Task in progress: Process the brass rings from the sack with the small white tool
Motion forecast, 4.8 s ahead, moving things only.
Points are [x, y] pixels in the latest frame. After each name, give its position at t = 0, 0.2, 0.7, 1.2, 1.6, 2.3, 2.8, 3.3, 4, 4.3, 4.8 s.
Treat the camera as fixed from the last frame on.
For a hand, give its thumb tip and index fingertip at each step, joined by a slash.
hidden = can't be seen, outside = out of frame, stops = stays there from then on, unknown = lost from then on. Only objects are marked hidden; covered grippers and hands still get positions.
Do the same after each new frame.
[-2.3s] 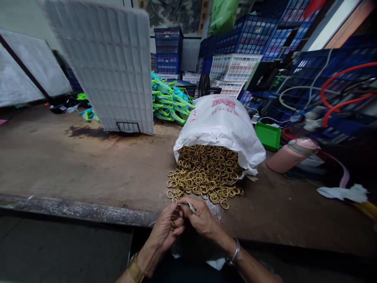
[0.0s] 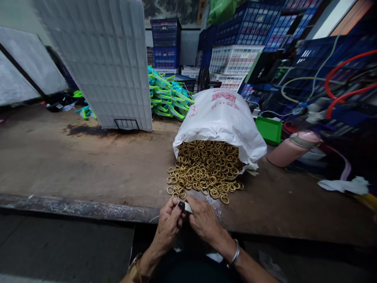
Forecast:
small white-handled knife: [187, 207] [187, 206] [192, 194] [180, 180] [190, 178] [197, 189] [194, 193] [191, 197] [190, 206] [188, 206] [195, 195]
bunch of brass rings: hidden hidden hidden [167, 218] [168, 214] [177, 207] hidden hidden hidden hidden hidden
brass ring: hidden hidden hidden hidden hidden [187, 193] [185, 198] [183, 199] [184, 202] [183, 203] [190, 217]
left hand: [183, 203]/[180, 209] [183, 203]/[180, 210] [177, 199]/[176, 208] [173, 202]/[173, 201] [172, 199]/[173, 202] [182, 191]/[182, 191] [183, 197]/[181, 199] [185, 201]/[183, 208] [184, 202]/[182, 209] [184, 203]/[182, 210] [186, 216]/[186, 223]
right hand: [195, 212]/[185, 208] [194, 211]/[186, 207] [196, 198]/[188, 196] [183, 181]/[182, 182] [187, 179]/[187, 182] [189, 188]/[189, 192] [186, 191]/[189, 199] [183, 196]/[188, 204] [195, 211]/[189, 212] [196, 214]/[187, 210] [201, 199]/[194, 196]

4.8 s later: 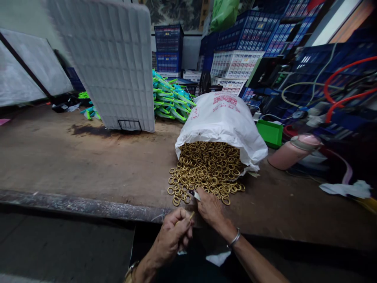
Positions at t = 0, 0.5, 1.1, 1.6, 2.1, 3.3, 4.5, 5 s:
small white-handled knife: [196, 195] [184, 186] [199, 197] [197, 199] [197, 203] [195, 207] [189, 198] [196, 197]
bunch of brass rings: hidden [172, 223] [176, 214] hidden hidden hidden hidden hidden
left hand: [188, 214]/[187, 221] [176, 206]/[179, 207] [180, 198]/[181, 198] [187, 202]/[184, 207] [188, 204]/[186, 211] [189, 210]/[186, 218] [192, 226]/[195, 230] unknown
right hand: [202, 199]/[195, 197] [189, 189]/[187, 187] [190, 197]/[190, 200] [188, 197]/[189, 203] [192, 203]/[190, 207] [201, 215]/[192, 210] [192, 200]/[189, 197] [197, 200]/[194, 198]

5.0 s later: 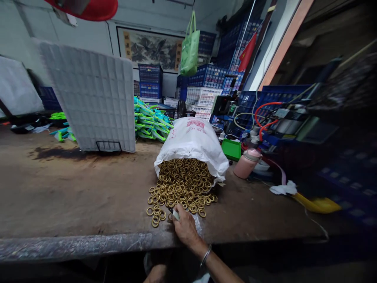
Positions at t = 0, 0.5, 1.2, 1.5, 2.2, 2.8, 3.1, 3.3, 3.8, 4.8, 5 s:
small white-handled knife: [176, 214] [195, 223] [187, 236] [183, 231] [180, 236] [176, 230] [171, 214] [166, 212] [167, 211] [180, 211] [180, 213]
brass ring: [171, 218] [185, 224] [175, 244] [173, 239] [175, 230] [175, 235] [165, 242] [161, 240] hidden hidden hidden
brass ring: hidden hidden hidden hidden hidden hidden hidden hidden [162, 218] [170, 215] [171, 217]
right hand: [176, 217]/[173, 215] [188, 225]/[188, 225] [177, 238]/[181, 245] [175, 233]/[178, 240] [183, 239]/[176, 240] [183, 234]/[177, 231] [174, 217]/[171, 216] [166, 214]/[165, 213] [170, 213]/[166, 214] [173, 209]/[173, 215] [173, 212]/[175, 219]

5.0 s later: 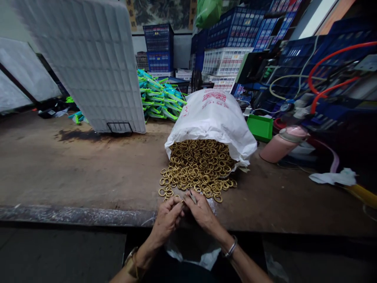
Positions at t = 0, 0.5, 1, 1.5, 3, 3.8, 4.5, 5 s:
small white-handled knife: [193, 198] [194, 200] [188, 209] [187, 209] [190, 199] [192, 201] [184, 209] [186, 201]
brass ring: [183, 201] [183, 204] [181, 206] [181, 210] [179, 205] [181, 207] [178, 208] [180, 215]
left hand: [184, 201]/[182, 210] [183, 204]/[180, 210] [182, 204]/[179, 211] [181, 210]/[179, 221] [180, 205]/[180, 211] [179, 207]/[177, 215] [178, 206]/[176, 214] [176, 215]/[177, 226]
right hand: [185, 196]/[187, 203] [185, 199]/[185, 205] [191, 215]/[184, 215] [194, 213]/[185, 209] [181, 198]/[182, 209] [185, 201]/[184, 207] [189, 216]/[181, 214] [192, 207]/[185, 203]

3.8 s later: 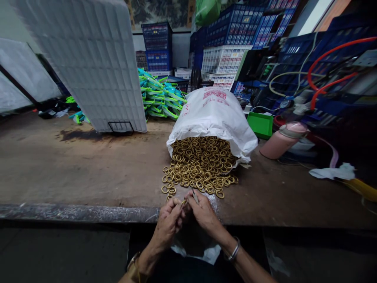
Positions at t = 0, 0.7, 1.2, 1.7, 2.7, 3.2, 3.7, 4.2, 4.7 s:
small white-handled knife: [195, 197] [187, 205] [189, 197] [174, 186] [194, 197] [196, 198] [189, 208] [188, 208] [177, 202]
brass ring: [184, 203] [181, 204] [184, 210] hidden hidden hidden hidden hidden hidden
bunch of brass rings: hidden hidden hidden [159, 223] hidden hidden hidden hidden [145, 231]
brass ring: hidden hidden hidden hidden [184, 200] [185, 205] [182, 206] [181, 208] [151, 214]
left hand: [182, 202]/[181, 210] [182, 202]/[179, 210] [180, 210]/[181, 221] [163, 206]/[166, 203] [185, 201]/[185, 208] [185, 203]/[182, 211] [183, 204]/[180, 212] [182, 206]/[181, 215] [151, 211]/[153, 219]
right hand: [188, 197]/[187, 203] [192, 212]/[184, 210] [194, 203]/[187, 200] [177, 189]/[176, 188] [185, 195]/[188, 202] [187, 197]/[189, 205] [192, 214]/[186, 214] [193, 215]/[184, 211] [182, 204]/[176, 200]

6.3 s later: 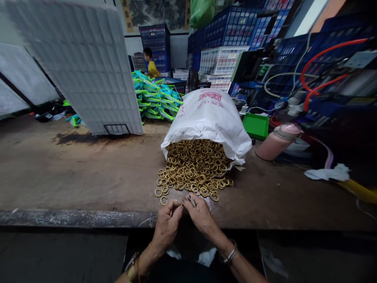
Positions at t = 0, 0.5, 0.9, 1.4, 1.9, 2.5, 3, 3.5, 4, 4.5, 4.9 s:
small white-handled knife: [192, 201] [190, 205] [184, 210] [179, 203] [165, 198] [185, 197] [192, 196] [190, 198] [184, 205] stops
bunch of brass rings: hidden hidden hidden hidden [145, 228] [159, 218] [167, 210] hidden hidden hidden hidden
brass ring: [182, 204] [182, 205] [178, 208] [172, 218] hidden hidden hidden hidden hidden hidden hidden
left hand: [184, 206]/[185, 211] [180, 204]/[179, 214] [181, 207]/[178, 214] [170, 218]/[172, 229] [149, 212]/[152, 214] [165, 204]/[165, 201] [180, 205]/[181, 208] [182, 204]/[179, 212] [178, 201]/[176, 209] stops
right hand: [184, 199]/[187, 206] [187, 206]/[187, 212] [190, 216]/[183, 213] [185, 207]/[180, 205] [169, 200]/[167, 197] [177, 201]/[180, 204] [183, 199]/[185, 202] [183, 198]/[186, 205] [189, 211]/[182, 210] [190, 209]/[182, 207] [190, 210]/[181, 206]

